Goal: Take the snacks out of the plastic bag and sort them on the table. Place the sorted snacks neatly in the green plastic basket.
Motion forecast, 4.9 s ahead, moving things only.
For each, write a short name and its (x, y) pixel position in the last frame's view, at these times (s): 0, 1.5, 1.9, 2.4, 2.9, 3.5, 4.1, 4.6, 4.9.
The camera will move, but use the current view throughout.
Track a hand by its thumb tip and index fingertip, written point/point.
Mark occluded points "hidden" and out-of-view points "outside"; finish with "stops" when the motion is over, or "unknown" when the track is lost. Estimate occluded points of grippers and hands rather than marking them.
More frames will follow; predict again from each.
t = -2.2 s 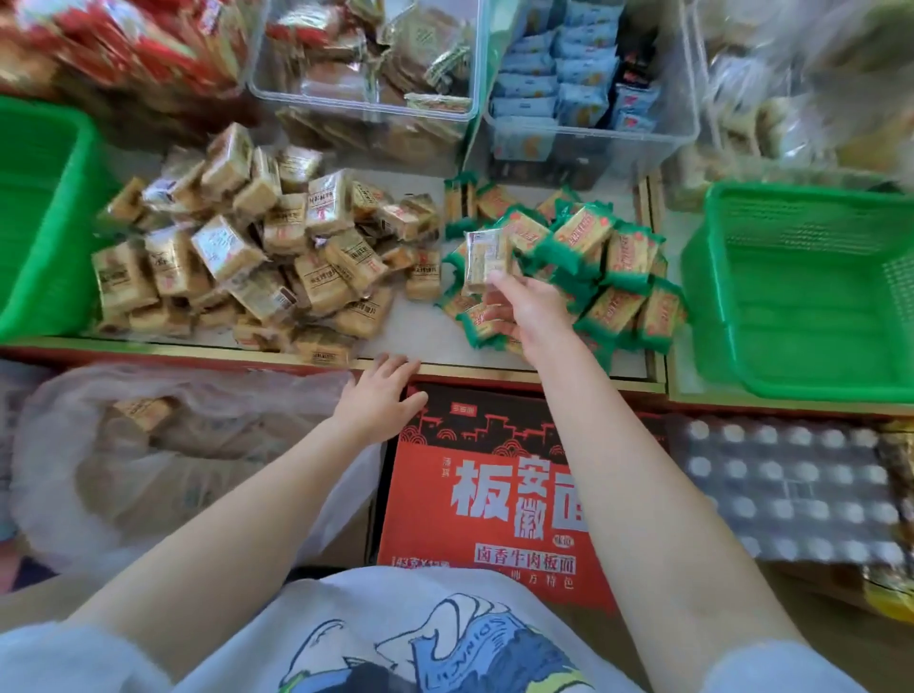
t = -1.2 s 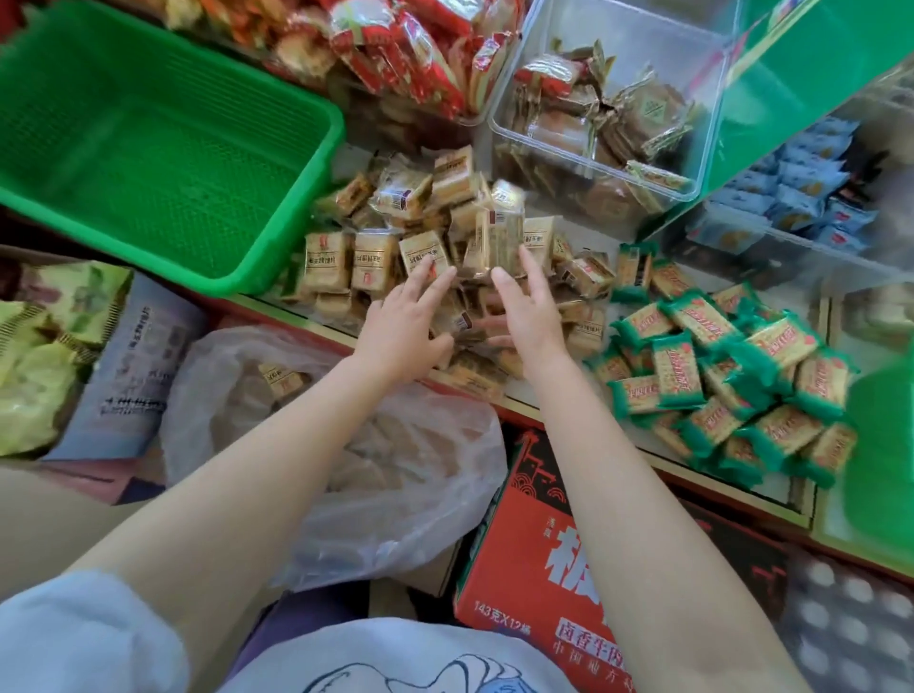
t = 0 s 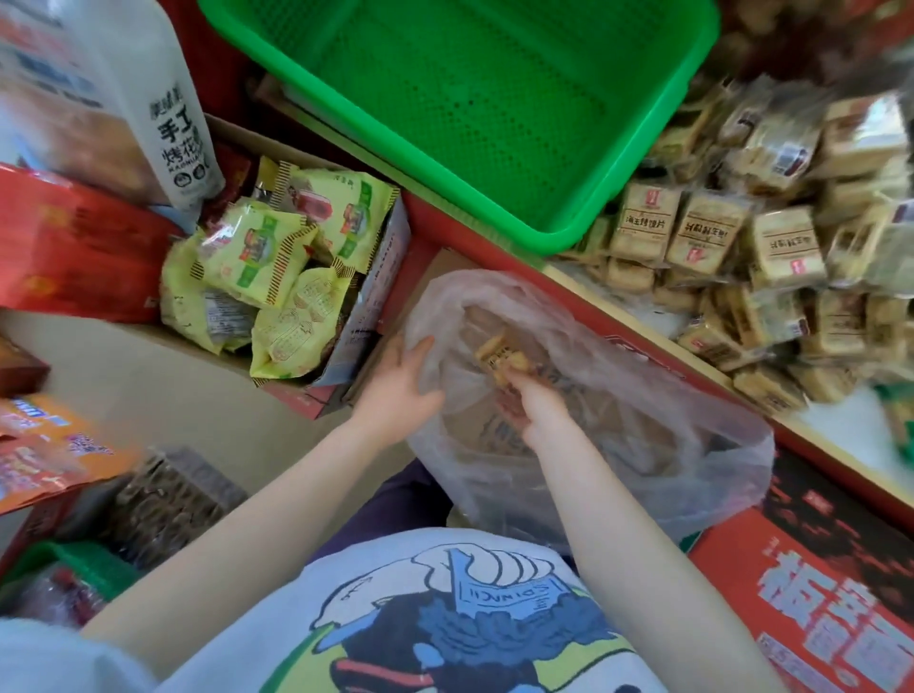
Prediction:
tan wrapped cracker packet: (504, 360) (911, 195) outside stops
tan wrapped cracker packet: (707, 233) (707, 233) (707, 233) (707, 233) (707, 233) (707, 233) (707, 233) (718, 223) (652, 199)
left hand: (441, 387)/(428, 333) (800, 319)/(818, 255) (786, 375)/(776, 320) (553, 316)/(567, 260) (446, 227)/(465, 184) (540, 230)/(530, 212) (550, 233)/(535, 215) (553, 233)/(537, 214) (644, 175)/(625, 170)
right hand: (499, 362)/(502, 367) outside (862, 433)/(853, 400) (701, 397)/(722, 367) (547, 319)/(570, 300) (626, 234)/(687, 234) (632, 227)/(767, 201) (687, 231)/(758, 212) (718, 183)/(708, 192)

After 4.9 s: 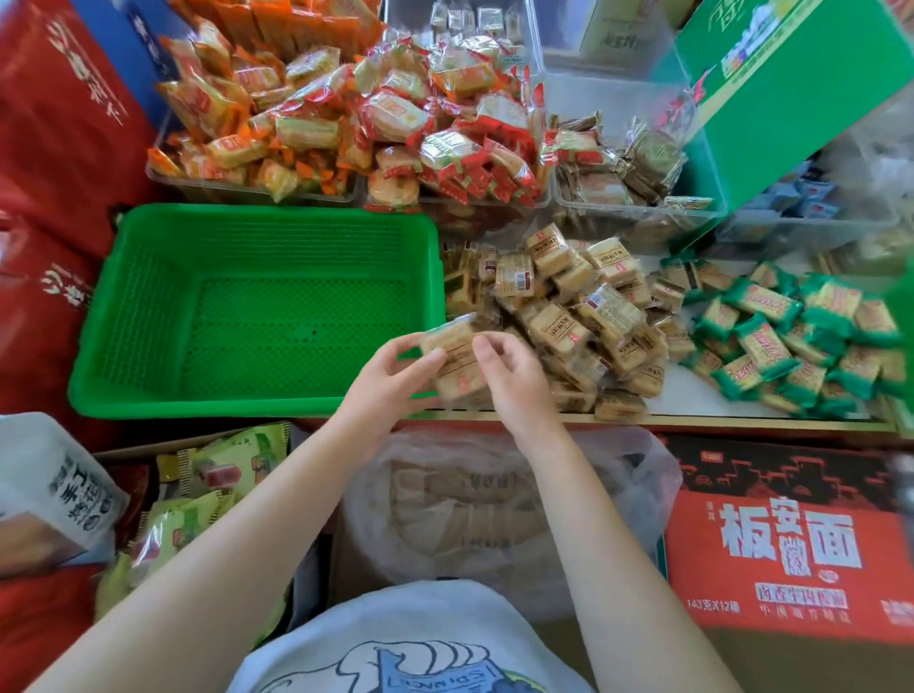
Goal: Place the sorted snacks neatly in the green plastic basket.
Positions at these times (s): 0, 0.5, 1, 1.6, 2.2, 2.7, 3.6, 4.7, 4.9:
tan wrapped cracker packet: (456, 359) (395, 380) (429, 383) (406, 393) (393, 381) (298, 334) (167, 269) stops
tan wrapped cracker packet: (474, 353) (478, 354) (411, 349) (388, 359) (394, 358) (307, 320) (190, 270) stops
tan wrapped cracker packet: hidden hidden (483, 372) (478, 376) (392, 322) (238, 315) (233, 260) (218, 262) (219, 263)
left hand: (438, 358)/(430, 350) (394, 363)/(391, 351) (445, 352)/(421, 345) (417, 367)/(394, 343) (382, 314)/(415, 327) (211, 282)/(242, 287) (159, 331)/(106, 305) (161, 332)/(114, 304) (161, 333)/(114, 303)
right hand: (482, 338)/(483, 339) (469, 361)/(498, 361) (506, 351)/(498, 361) (481, 383)/(506, 388) (404, 346)/(422, 325) (213, 317)/(291, 289) (195, 264)/(269, 257) (176, 280)/(227, 254) (184, 284)/(229, 253)

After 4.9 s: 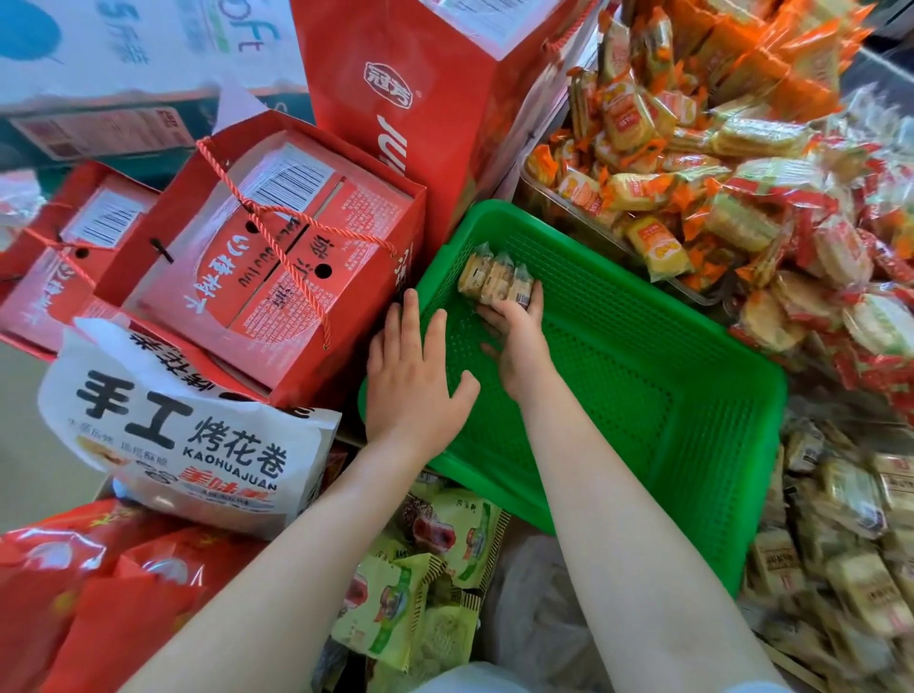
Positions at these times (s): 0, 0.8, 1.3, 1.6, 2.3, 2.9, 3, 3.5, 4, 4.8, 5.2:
tan wrapped cracker packet: (777, 562) (777, 562) (779, 558) (790, 602) (628, 645) (647, 662) (662, 678) hidden hidden hidden hidden
tan wrapped cracker packet: hidden hidden hidden hidden hidden outside outside (638, 655) (620, 650) (693, 622) hidden
tan wrapped cracker packet: hidden (718, 580) (718, 580) (718, 580) (718, 580) (718, 580) (718, 580) (714, 575) (721, 567) (770, 633) (680, 582)
left hand: (466, 366)/(432, 304) (700, 611)/(651, 572) (685, 590)/(661, 570) (686, 589)/(667, 570) (641, 660)/(615, 639) (677, 671)/(642, 633) (708, 680)/(659, 645) (677, 653)/(634, 625) (642, 639)/(622, 627) (820, 682)/(698, 561) (775, 646)/(704, 544)
right hand: (488, 304)/(532, 282) (816, 627)/(813, 616) (788, 579)/(785, 598) (801, 627)/(778, 622) (729, 619)/(693, 613) outside outside (737, 614)/(751, 591) (732, 599)/(755, 589) outside (792, 645)/(783, 587)

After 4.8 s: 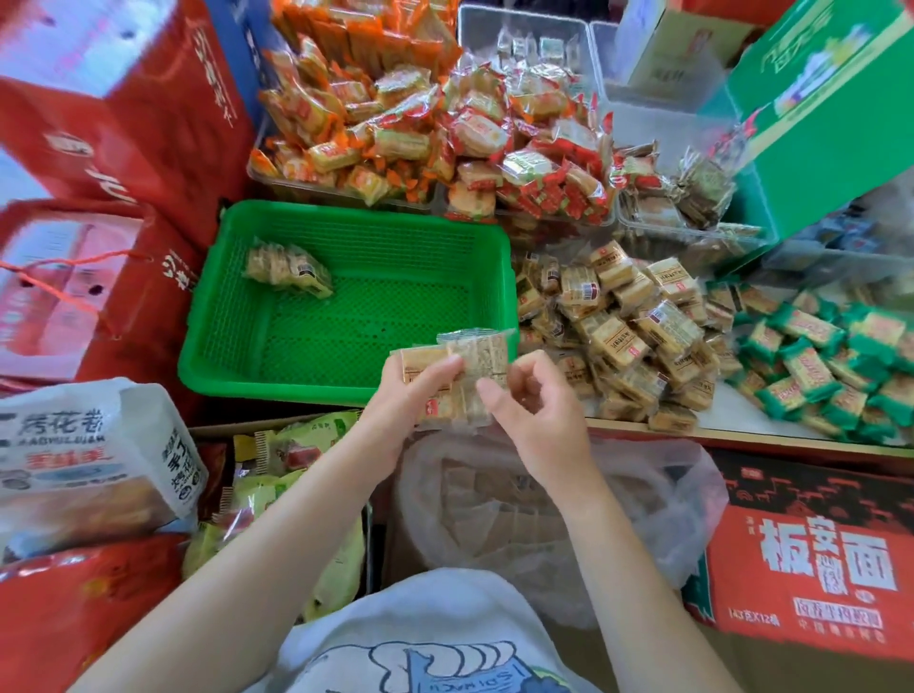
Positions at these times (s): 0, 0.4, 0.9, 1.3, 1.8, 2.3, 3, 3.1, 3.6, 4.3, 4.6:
tan wrapped cracker packet: (426, 380) hidden hidden hidden (347, 274) (342, 263) (343, 277) stops
tan wrapped cracker packet: (478, 364) (409, 361) (385, 314) (373, 275) (370, 271) (362, 258) (413, 284) stops
tan wrapped cracker packet: (638, 383) (638, 383) (638, 383) (638, 383) (638, 383) (638, 383) (638, 383) (638, 383) (634, 380) (626, 428) (579, 411)
tan wrapped cracker packet: (618, 343) (618, 343) (618, 343) (618, 343) (618, 343) (618, 343) (618, 343) (618, 343) (618, 343) (618, 343) (630, 366)
left hand: (465, 356)/(440, 354) (421, 345)/(415, 332) (359, 278)/(372, 298) (298, 337)/(282, 380) (298, 338)/(279, 379) (302, 349)/(283, 384) (351, 362)/(329, 385) (422, 377)/(409, 388) (590, 402)/(594, 418) (649, 428)/(634, 416) (603, 414)/(588, 402)
right hand: (484, 383)/(510, 397) (421, 337)/(435, 320) (355, 327)/(409, 307) (350, 270)/(424, 255) (335, 263)/(380, 274) (320, 264)/(339, 270) (434, 294)/(457, 276) (515, 327)/(525, 310) (637, 383)/(652, 394) (660, 407)/(653, 401) (619, 383)/(647, 377)

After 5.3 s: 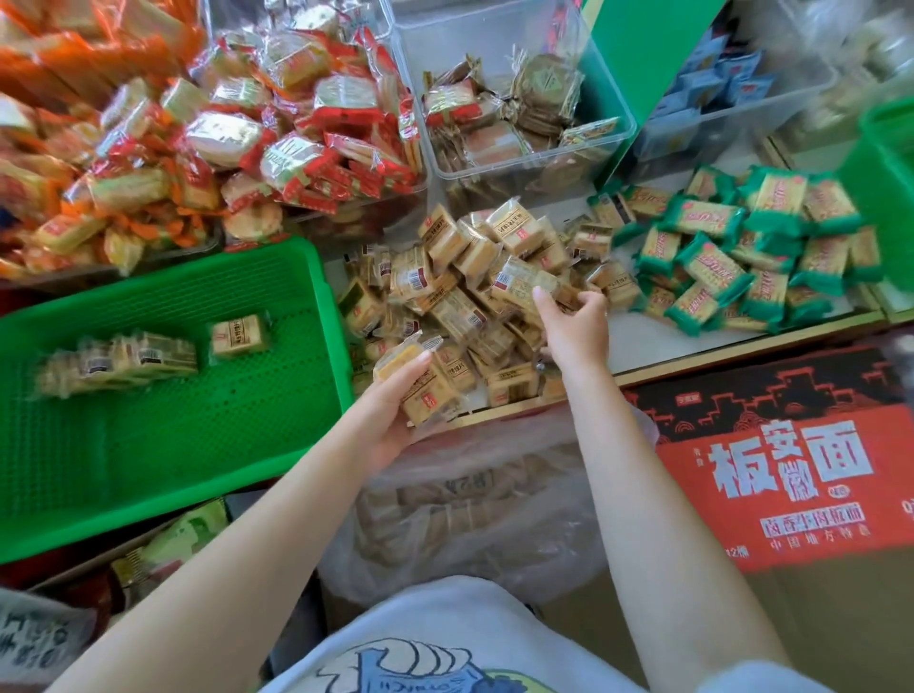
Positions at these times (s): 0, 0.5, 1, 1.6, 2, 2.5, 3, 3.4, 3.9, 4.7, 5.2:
tan wrapped cracker packet: (526, 284) (466, 322) (308, 401) (209, 343) (199, 318) (208, 317) (221, 320) (215, 329) stops
tan wrapped cracker packet: (237, 336) (237, 336) (237, 336) (237, 336) (237, 336) (237, 336) (237, 336) (237, 336) (278, 325) (302, 345) (268, 318)
tan wrapped cracker packet: (404, 366) hidden hidden (207, 375) (206, 344) (216, 341) (186, 345) (170, 335) (163, 343) stops
tan wrapped cracker packet: (426, 391) (401, 374) (309, 369) (204, 363) (199, 333) (209, 331) (206, 336) (187, 336) stops
left hand: (431, 358)/(434, 355) (391, 338)/(411, 336) (253, 366)/(310, 369) (132, 437)/(148, 464) (138, 436)/(134, 485) (138, 435)/(136, 483) (137, 436)/(134, 479) (137, 437)/(133, 475) (163, 436)/(165, 475) (179, 433)/(174, 473) (178, 435)/(171, 475)
right hand: (535, 289)/(567, 296) (472, 326)/(490, 316) (279, 413)/(329, 356) (175, 357)/(235, 361) (149, 321)/(244, 323) (178, 324)/(256, 319) (177, 335)/(253, 312) (144, 347)/(237, 319) (266, 343)/(295, 300) (270, 349)/(307, 326) (225, 328)/(260, 319)

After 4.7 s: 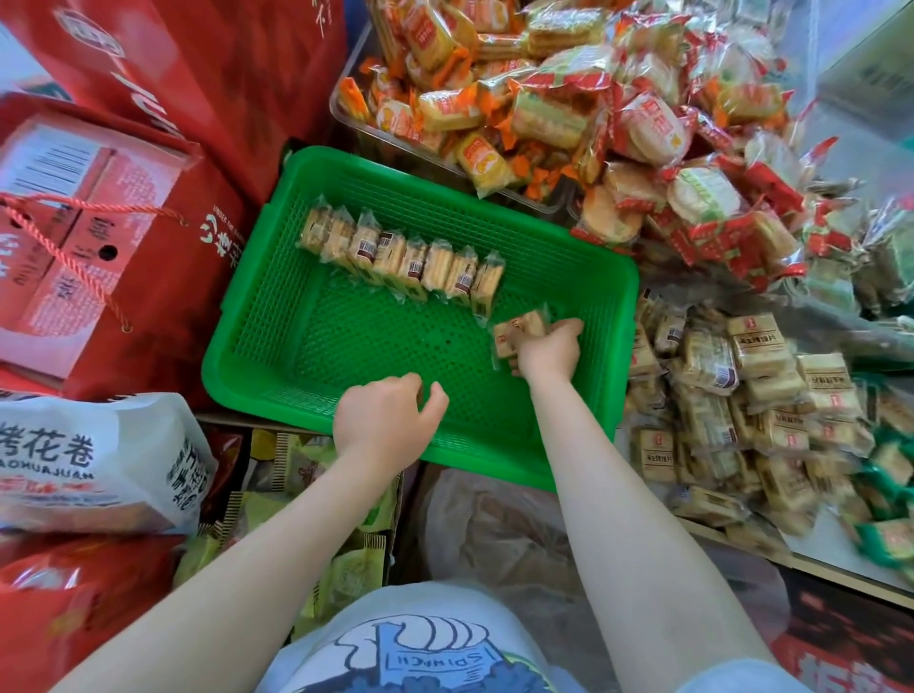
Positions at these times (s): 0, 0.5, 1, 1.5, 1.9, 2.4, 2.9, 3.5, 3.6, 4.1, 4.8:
tan wrapped cracker packet: (518, 333) (506, 289) (533, 309) stops
tan wrapped cracker packet: (707, 506) (707, 506) (707, 506) (707, 506) (710, 513) (699, 550) (661, 528) hidden hidden hidden hidden
tan wrapped cracker packet: (757, 537) (757, 537) (757, 537) (757, 537) (757, 537) (757, 537) (761, 546) (700, 534) (694, 538) (683, 520) hidden
tan wrapped cracker packet: (784, 484) (784, 484) (784, 484) (784, 484) (784, 484) (784, 484) (784, 484) (788, 479) (787, 478) (764, 525) (489, 434)
left hand: (436, 379)/(405, 410) (435, 380)/(404, 412) (433, 381)/(407, 413) (666, 571)/(650, 585) (665, 544)/(662, 558) (712, 547)/(695, 535) (686, 521)/(673, 514) (735, 535)/(702, 520) (729, 536)/(698, 518) (719, 508)/(702, 492) (493, 420)/(487, 419)
right hand: (509, 328)/(549, 327) (501, 291)/(515, 293) (529, 316)/(545, 308) (729, 534)/(749, 516) (710, 526)/(728, 504) (770, 557)/(760, 559) (764, 551)/(772, 564) (796, 496)/(778, 504) (790, 493)/(776, 501) (765, 560)/(788, 538) (483, 458)/(508, 433)

